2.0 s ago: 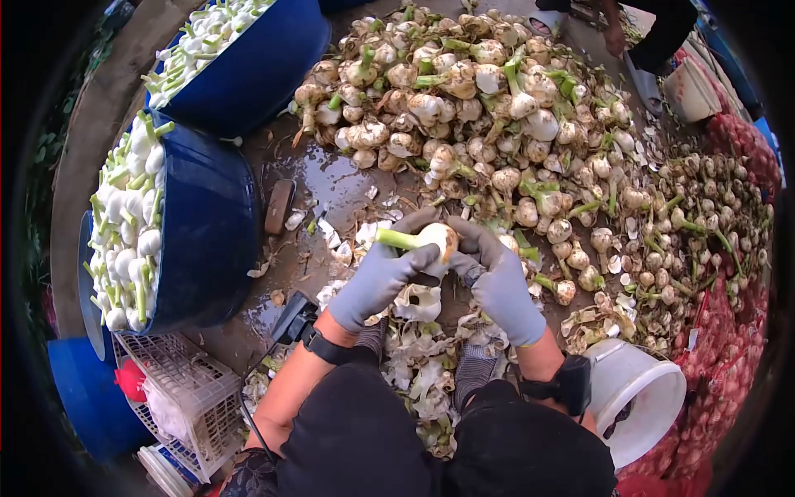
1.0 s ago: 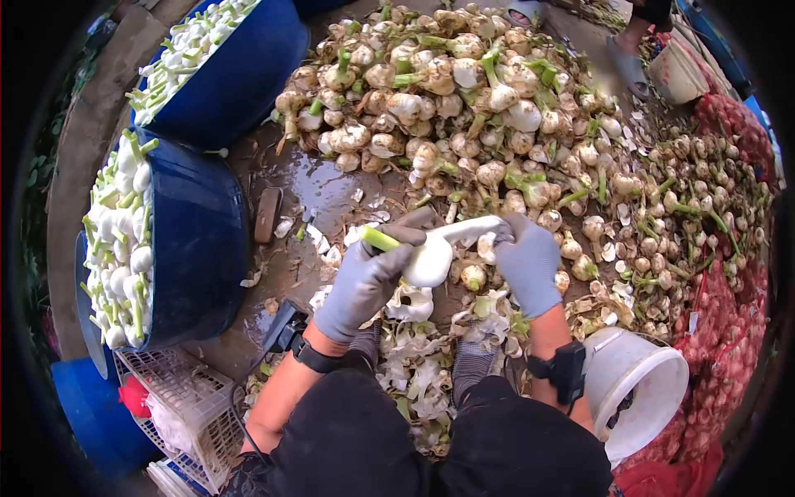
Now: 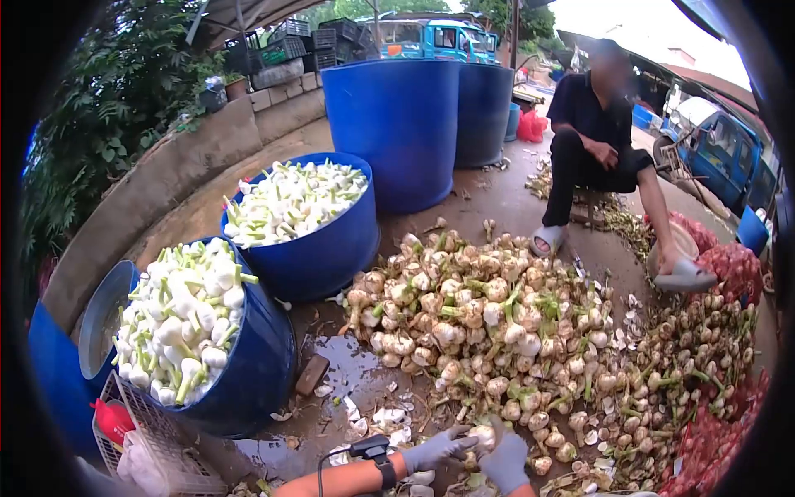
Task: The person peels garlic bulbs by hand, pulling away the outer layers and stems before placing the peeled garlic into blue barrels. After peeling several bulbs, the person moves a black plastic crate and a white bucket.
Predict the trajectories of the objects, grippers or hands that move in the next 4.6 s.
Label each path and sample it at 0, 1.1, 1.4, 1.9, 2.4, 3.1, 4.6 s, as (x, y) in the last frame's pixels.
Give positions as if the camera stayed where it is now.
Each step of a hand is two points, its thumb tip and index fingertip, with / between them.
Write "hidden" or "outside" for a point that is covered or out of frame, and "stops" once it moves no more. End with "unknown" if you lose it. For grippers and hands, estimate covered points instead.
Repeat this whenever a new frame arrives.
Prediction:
garlic bulb with green stem: (482, 437) (467, 443) (465, 445) (464, 439) (455, 448) (427, 435) hidden
left hand: (469, 454)/(476, 432) (470, 467)/(479, 420) (465, 463)/(474, 425) (468, 453)/(472, 430) (462, 452)/(460, 432) (433, 434)/(436, 425) (428, 495)/(439, 484)
right hand: (478, 447)/(492, 423) (482, 437)/(476, 423) (479, 439)/(473, 428) (470, 443)/(464, 435) (458, 456)/(451, 451) (456, 459)/(453, 443) (498, 453)/(508, 425)

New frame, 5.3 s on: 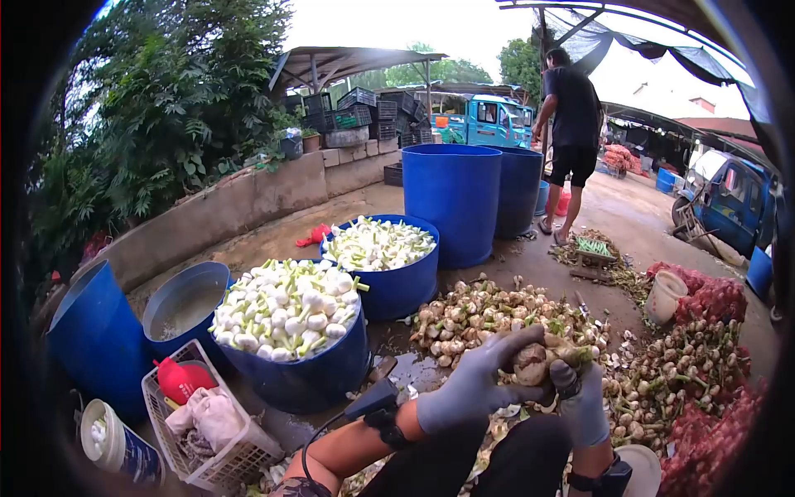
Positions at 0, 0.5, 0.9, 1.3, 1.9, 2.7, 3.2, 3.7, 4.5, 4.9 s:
brown-skinned garlic bulb with stem: (534, 363) (514, 448) (515, 454) (528, 439) (526, 428) (506, 416) (312, 291) hidden hidden hidden
small garlic bulb with stem: (502, 424) (502, 424) (502, 424) (502, 424) (502, 424) (502, 424) (502, 424) (502, 424) (502, 424) (483, 426)
left hand: (536, 395)/(538, 331) outside/(522, 426) outside/(533, 433) (524, 483)/(527, 400) (519, 436)/(528, 415) (499, 394)/(510, 387) (324, 282)/(320, 281) (444, 234)/(424, 182) (470, 416)/(468, 411) (479, 433)/(488, 413)
right hand: (556, 358)/(544, 345) (539, 470)/(534, 456) (543, 478)/(544, 459) (537, 455)/(534, 434) (526, 451)/(520, 435) (494, 433)/(487, 430) (495, 461)/(490, 454) (499, 461)/(482, 432) (528, 420)/(524, 412) (497, 427)/(498, 421)

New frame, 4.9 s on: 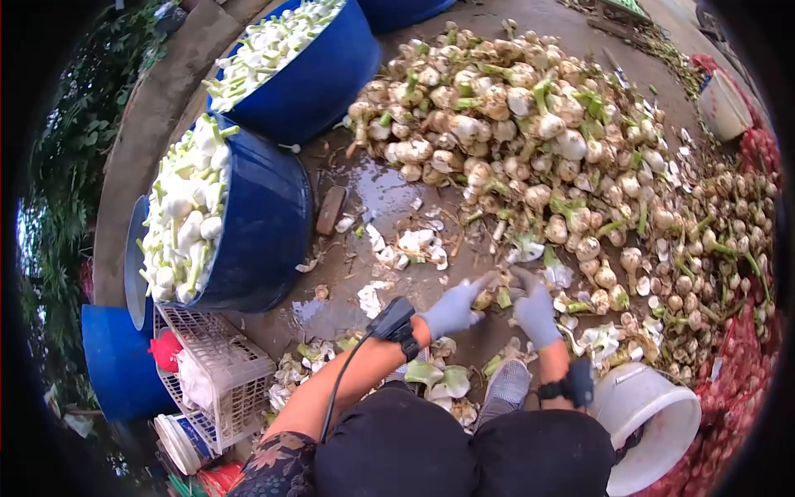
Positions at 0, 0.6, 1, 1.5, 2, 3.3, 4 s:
small garlic bulb with stem: (483, 298) (474, 294) (489, 326) (492, 303) (503, 288) (484, 295) hidden
left hand: (477, 312)/(489, 274) (483, 306)/(474, 270) (488, 340)/(504, 305) (491, 319)/(497, 282) (496, 285)/(507, 297) (474, 280)/(484, 279) (230, 90)/(249, 82)
right hand: (508, 294)/(509, 279) (493, 314)/(493, 292) (506, 310)/(496, 319) (501, 309)/(500, 300) (509, 305)/(511, 297) (496, 331)/(504, 308) (499, 351)/(497, 336)

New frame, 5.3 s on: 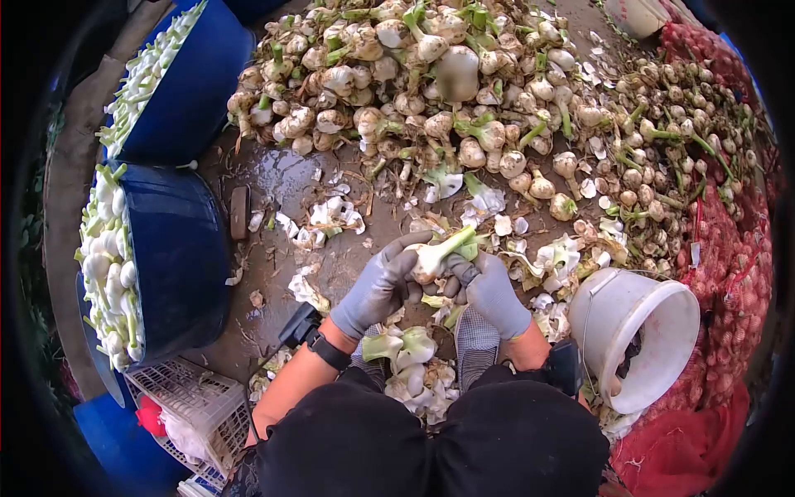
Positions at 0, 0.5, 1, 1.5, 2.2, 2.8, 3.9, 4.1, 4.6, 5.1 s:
garlic bulb with green stem: (429, 261) (413, 256) (405, 255) (415, 269) (284, 288) hidden hidden hidden hidden hidden
black plastic crate: hidden hidden hidden hidden hidden hidden (187, 291) (178, 298) (241, 199) (241, 199)
black plastic crate: hidden hidden outside outside outside outside (368, 145) (341, 126) (746, 142) hidden
left hand: (410, 255)/(431, 238) (416, 268)/(418, 221) (407, 257)/(393, 225) (409, 243)/(425, 240) (277, 270)/(296, 253) unknown
right hand: (453, 256)/(444, 265) (444, 250)/(440, 265) (436, 260)/(429, 255) (458, 263)/(463, 251) (537, 296)/(529, 271) (542, 271)/(537, 248) (212, 109)/(217, 56) outside unknown

